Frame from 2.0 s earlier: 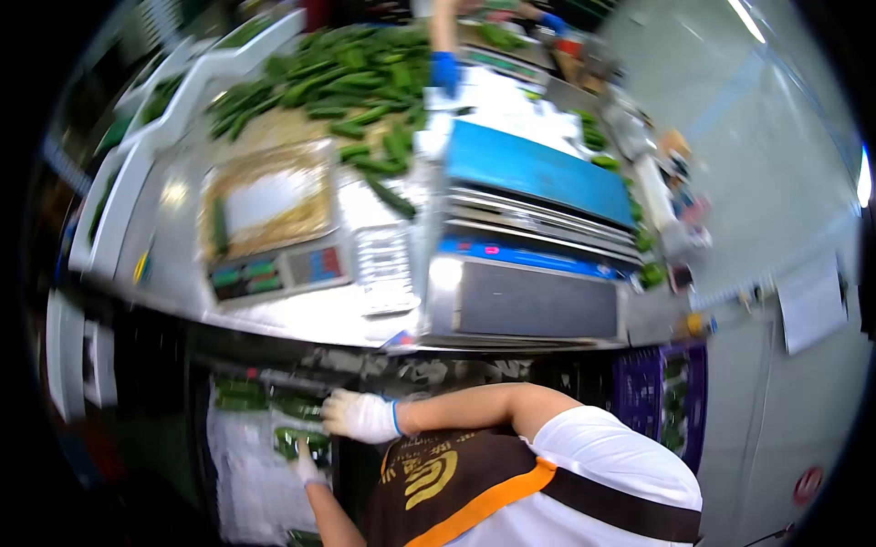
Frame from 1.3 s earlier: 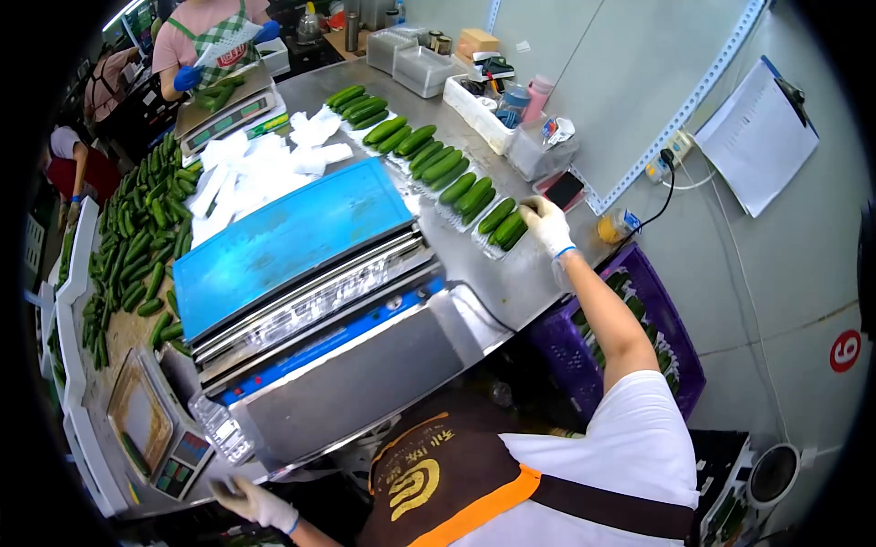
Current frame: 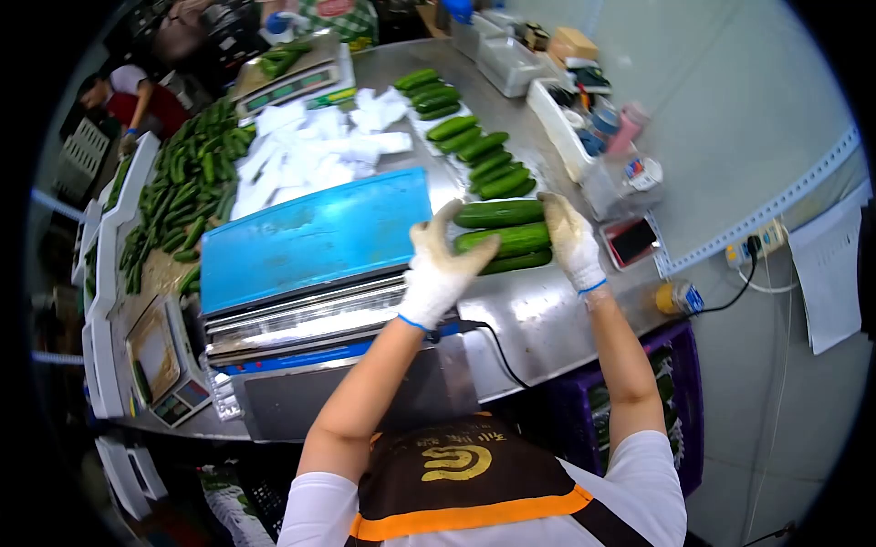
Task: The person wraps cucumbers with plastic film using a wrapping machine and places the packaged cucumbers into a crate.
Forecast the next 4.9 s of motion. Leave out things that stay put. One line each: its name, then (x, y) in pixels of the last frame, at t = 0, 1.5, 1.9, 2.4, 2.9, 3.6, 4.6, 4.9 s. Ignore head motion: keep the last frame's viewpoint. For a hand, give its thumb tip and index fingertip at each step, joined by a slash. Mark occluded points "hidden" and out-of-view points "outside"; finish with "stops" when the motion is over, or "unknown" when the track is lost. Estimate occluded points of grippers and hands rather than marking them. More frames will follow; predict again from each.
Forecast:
tray of cucumbers: (501, 235) (239, 267) (253, 262) stops
cucumber: (504, 241) (227, 269) (266, 290) (296, 240) (331, 238) (280, 220) (255, 267) (253, 283)
cucumber: hidden hidden (241, 284) (258, 281) (228, 243) (264, 261) (246, 270) (246, 270)
left hand: (492, 243)/(449, 205) (226, 289)/(228, 261) (240, 312)/(252, 297) (260, 298)/(242, 269) (233, 264)/(226, 250) (277, 290)/(270, 285) (269, 300)/(266, 300) (264, 313)/(259, 311)
right hand: (541, 206)/(539, 200) (247, 292)/(212, 259) (327, 208)/(338, 205) (285, 269)/(296, 253) (313, 273)/(325, 240) (285, 252)/(288, 211) (278, 280)/(261, 251) (276, 284)/(265, 252)

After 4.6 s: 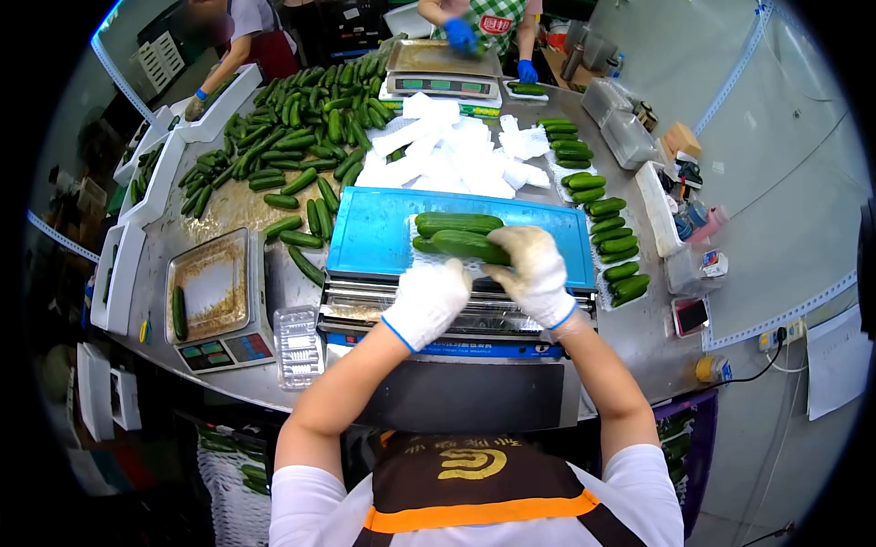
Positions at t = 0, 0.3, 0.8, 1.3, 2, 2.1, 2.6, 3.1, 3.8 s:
tray of cucumbers: (457, 239) (457, 239) (459, 246) (472, 244) (471, 247) (471, 247) (471, 247) (471, 247) (473, 267)
cucumber: (471, 246) (452, 260) (461, 261) (476, 261) (471, 261) (471, 261) (471, 261) (471, 261) hidden
clear plastic film: hidden hidden hidden hidden (482, 314) (482, 314) (477, 338) (474, 226) (474, 269)
left hand: (454, 282)/(450, 281) (440, 292)/(433, 289) (433, 226)/(431, 216) (454, 240)/(457, 218) (410, 246)/(389, 220) (382, 289)/(356, 294) (387, 342)/(382, 356) (420, 174)/(420, 177) (445, 252)/(416, 239)
right hand: (491, 267)/(497, 235) (481, 270)/(490, 237) (485, 226)/(487, 210) (496, 270)/(507, 225) (583, 305)/(607, 277) (568, 320)/(600, 284) (574, 360)/(564, 343) (536, 182)/(530, 182) (515, 253)/(518, 261)

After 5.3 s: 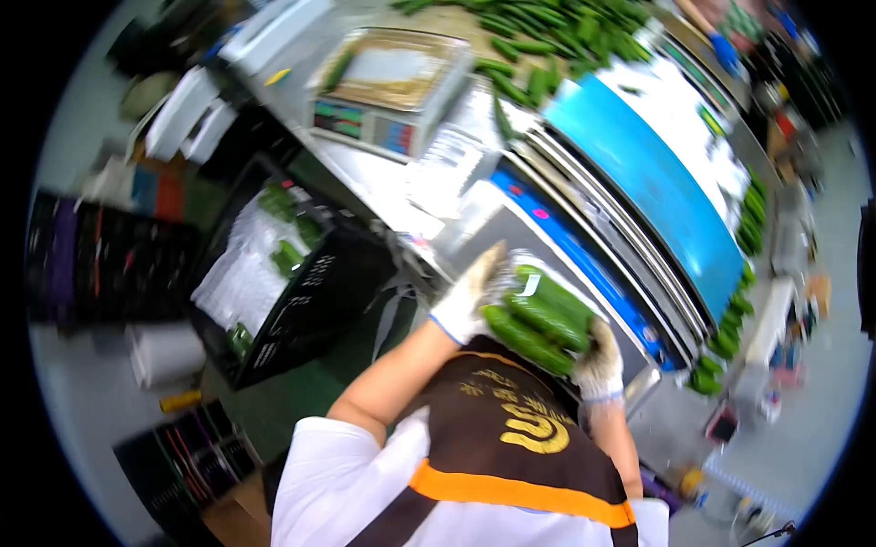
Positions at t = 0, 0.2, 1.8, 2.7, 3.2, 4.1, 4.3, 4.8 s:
tray of cucumbers: (539, 317) (528, 267) (271, 286) hidden hidden hidden hidden hidden
tray of cucumbers: (708, 376) (708, 376) hidden (702, 374) (682, 394) (744, 328) (701, 233) (680, 200)
cucumber: hidden hidden hidden hidden hidden (744, 332) (703, 234) (683, 199)
cucumber: hidden hidden hidden hidden hidden (733, 347) (692, 246) (672, 213)
left hand: (488, 252)/(509, 248) (452, 236)/(496, 231) (277, 290)/(267, 294) (674, 350)/(706, 337) (675, 402)/(682, 362) (752, 330)/(751, 279) (711, 204)/(695, 179) (635, 128)/(627, 121)
right hand: (597, 321)/(578, 307) (580, 289)/(567, 268) (350, 273)/(353, 258) (708, 388)/(719, 367) (691, 408)/(710, 394) (762, 343)/(769, 335) (734, 246)/(732, 241) (724, 230)/(731, 220)

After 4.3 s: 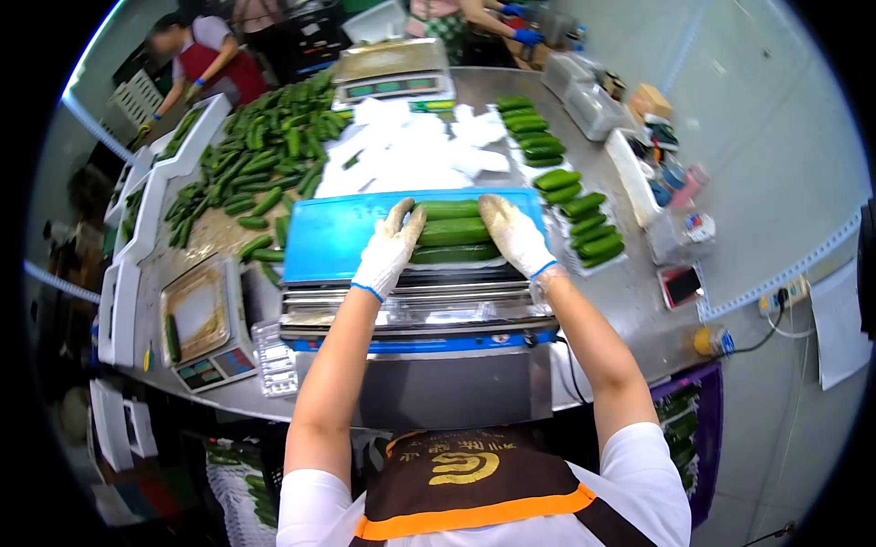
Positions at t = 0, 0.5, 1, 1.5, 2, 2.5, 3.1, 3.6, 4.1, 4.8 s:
tray of cucumbers: (453, 232) (401, 241) (401, 241) (401, 241) (404, 241) (413, 240) stops
cucumber: (453, 234) (400, 240) (439, 208) (404, 258) (404, 261) (415, 262) (412, 259) (412, 259) (412, 259) hidden
cucumber: (453, 253) (401, 260) (404, 258) (310, 223) (404, 239) (414, 239) (412, 237) (412, 237) (412, 237) hidden
clear plastic film: hidden hidden hidden hidden hidden hidden (424, 310) (426, 316) (403, 202) (418, 244)
left hand: (425, 214)/(409, 203) (322, 236)/(323, 229) (381, 271)/(369, 247) (268, 243)/(286, 246) (372, 222)/(359, 239) (385, 221)/(385, 207) (318, 278)/(305, 273) (346, 317)/(335, 327) (299, 180)/(309, 175) (390, 248)/(361, 230)
right hand: (487, 210)/(490, 201) (448, 223)/(455, 202) (455, 225)/(459, 217) (428, 243)/(446, 250) (438, 229)/(450, 224) (433, 217)/(443, 202) (536, 275)/(544, 260) (518, 307)/(535, 277) (507, 166)/(491, 160) (441, 240)/(472, 232)

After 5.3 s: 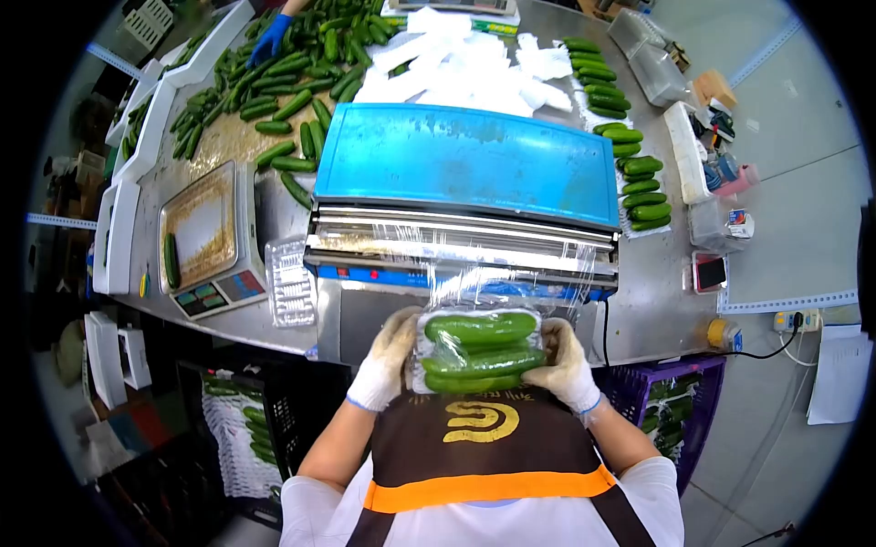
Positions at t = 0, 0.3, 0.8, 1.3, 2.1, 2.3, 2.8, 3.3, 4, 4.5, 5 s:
tray of cucumbers: (479, 350) (472, 375) (493, 385) (428, 340) (256, 484) (276, 480) (276, 470) hidden hidden hidden hidden
tray of cucumbers: (647, 209) (647, 209) (647, 209) (647, 209) (647, 209) (647, 209) (647, 209) (647, 209) (642, 209) (638, 286) (645, 299)
clear plastic film: (482, 294) (479, 326) hidden hidden hidden hidden hidden hidden hidden hidden hidden
left hand: (408, 320)/(420, 309) (415, 340)/(436, 332) (425, 356)/(466, 347) (355, 373)/(382, 331) (254, 478)/(254, 489) (272, 475)/(272, 492) (272, 470)/(272, 480) (253, 349)/(225, 337) (578, 320)/(589, 292) (639, 300)/(620, 270) (644, 289)/(624, 270)
right hand: (523, 369)/(538, 326) (515, 334)/(504, 346) (524, 348)/(496, 352) (485, 330)/(465, 303) (321, 434)/(310, 423) (317, 434)/(307, 422) (330, 446)/(324, 429) (492, 383)/(487, 363) (651, 227)/(647, 201) (645, 306)/(654, 269) (670, 289)/(667, 287)

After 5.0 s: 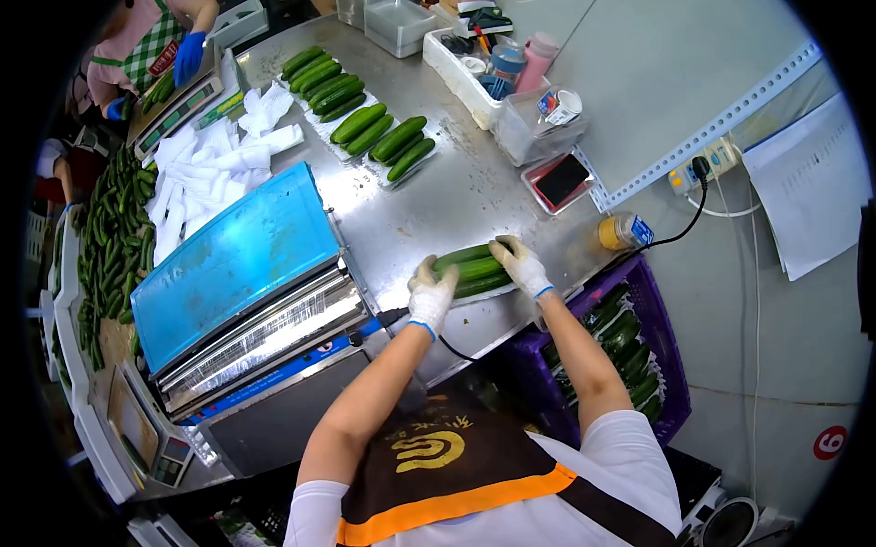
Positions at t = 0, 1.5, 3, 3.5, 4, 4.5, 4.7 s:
tray of cucumbers: (474, 271) (190, 298) (188, 302) (188, 302) (184, 300) (207, 286) (201, 291)
cucumber: hidden (182, 299) (173, 244) (172, 258) (172, 285) (189, 276) (183, 279)
cucumber: hidden (177, 282) (184, 281) (108, 279) (181, 301) (203, 286) (197, 290)
left hand: (455, 266)/(431, 257) (185, 322)/(163, 292) (163, 298)/(158, 288) (103, 313)/(107, 308) (164, 323)/(156, 308) (171, 291)/(171, 278) (162, 299)/(159, 284)
right hand: (492, 244)/(498, 238) (229, 263)/(234, 236) (195, 235)/(207, 228) (190, 250)/(200, 233) (210, 235)/(223, 222) (211, 254)/(212, 243) (211, 253)/(213, 234)

